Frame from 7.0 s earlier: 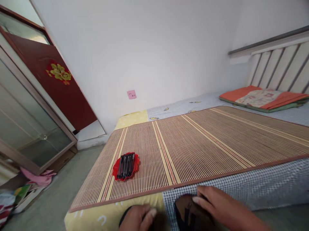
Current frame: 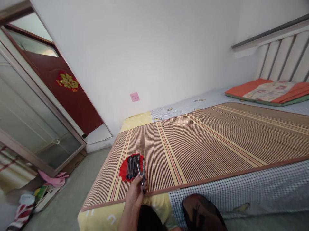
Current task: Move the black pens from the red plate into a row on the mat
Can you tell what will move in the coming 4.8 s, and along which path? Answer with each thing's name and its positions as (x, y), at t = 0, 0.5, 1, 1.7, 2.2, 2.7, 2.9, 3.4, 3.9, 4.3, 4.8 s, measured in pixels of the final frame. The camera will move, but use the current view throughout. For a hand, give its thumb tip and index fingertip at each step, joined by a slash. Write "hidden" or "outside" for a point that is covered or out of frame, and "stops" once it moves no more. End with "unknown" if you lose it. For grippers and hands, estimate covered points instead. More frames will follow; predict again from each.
black pen: (144, 173) (153, 189) (171, 207) (180, 221) (190, 219) (189, 217) (189, 217) (180, 208) (178, 208) (178, 224) (176, 222)
black pen: (140, 175) (144, 192) (160, 211) (145, 188) (130, 167) (129, 167) (129, 167) (128, 169) hidden hidden hidden
left hand: (145, 175)/(144, 174) (154, 195)/(151, 194) (174, 215)/(169, 209) (149, 189)/(152, 193) (133, 165)/(131, 163) (132, 165)/(131, 164) (132, 164)/(131, 163) (177, 205)/(184, 216) (180, 210)/(181, 221) (180, 219)/(181, 219) (178, 216)/(176, 211)

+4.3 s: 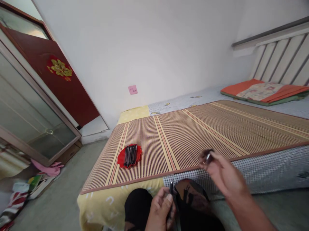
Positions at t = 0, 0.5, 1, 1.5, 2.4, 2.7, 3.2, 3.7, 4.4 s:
black pen: (171, 199) (169, 197) (170, 198) (171, 197) (170, 198) (171, 197) (174, 194) (182, 177) (177, 186)
left hand: (173, 194)/(173, 196) (172, 192)/(170, 189) (169, 191)/(170, 200) (170, 191)/(173, 199) (170, 192)/(174, 200) (171, 192)/(176, 202) (173, 194)/(177, 205) (173, 190)/(171, 194) (177, 192)/(176, 191)
right hand: (209, 151)/(205, 152) (169, 179)/(171, 183) (169, 179)/(170, 183) (170, 180)/(170, 184) (169, 181)/(170, 184) (170, 180)/(169, 183) (174, 171)/(172, 173) (188, 159)/(185, 159) (180, 169)/(177, 172)

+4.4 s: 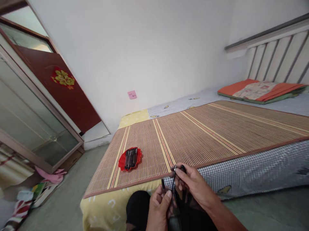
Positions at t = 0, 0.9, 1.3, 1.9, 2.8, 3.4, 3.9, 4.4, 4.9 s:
black pen: (173, 184) (172, 201) (162, 177) (152, 152) (152, 155) (152, 155) (151, 154) (151, 154) (151, 151)
left hand: (173, 189)/(173, 190) (171, 203)/(172, 202) (163, 175)/(163, 177) (149, 153)/(149, 152) stops
right hand: (174, 168)/(173, 172) (168, 188)/(171, 191) (159, 166)/(162, 171) (151, 144)/(151, 145) (152, 148)/(153, 149) (155, 147)/(152, 146) (154, 148)/(150, 148) (154, 145)/(152, 142) (149, 143)/(147, 142)

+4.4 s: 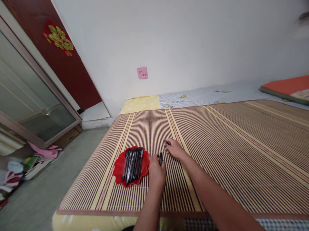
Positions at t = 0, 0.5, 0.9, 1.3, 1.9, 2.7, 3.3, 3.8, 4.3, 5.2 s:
black pen: hidden hidden hidden hidden hidden (127, 165) (128, 161) (173, 162) (183, 168) (180, 169)
left hand: (161, 162)/(160, 157) (161, 161)/(160, 156) (160, 161)/(160, 157) (159, 161)/(160, 158) (157, 160)/(160, 157) (113, 176)/(111, 176) (128, 166)/(126, 170) (175, 167)/(171, 172) (189, 170)/(181, 174) (179, 171)/(173, 170)
right hand: (166, 146)/(162, 141) (158, 141)/(156, 139) (158, 143)/(157, 141) (159, 144)/(157, 143) (177, 149)/(174, 148) (185, 153)/(182, 153) (185, 152)/(182, 153) (181, 148)/(176, 152) (181, 151)/(180, 155) (179, 159)/(181, 160)

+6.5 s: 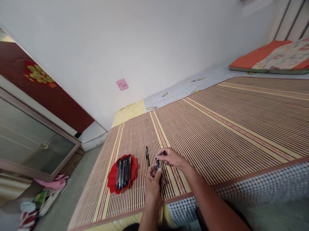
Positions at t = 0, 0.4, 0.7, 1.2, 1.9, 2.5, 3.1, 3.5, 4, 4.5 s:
black pen: (158, 167) (159, 166) (163, 162) (166, 153) (162, 162) (158, 163) (158, 164) (154, 166) stops
left hand: (162, 166)/(159, 169) (162, 167)/(161, 171) (164, 171)/(164, 179) (152, 168)/(152, 169) (148, 156)/(147, 155) (149, 174)/(150, 170) (151, 173)/(153, 169) (155, 176)/(153, 167) (154, 177)/(154, 167) (156, 176)/(156, 167)
right hand: (155, 157)/(158, 158) (157, 155)/(159, 155) (163, 146)/(164, 148) (168, 142)/(170, 145) (160, 151)/(160, 152) (156, 152)/(157, 153) (154, 152)/(154, 153) (153, 152)/(154, 154) (154, 151)/(153, 153) (147, 151)/(146, 149)

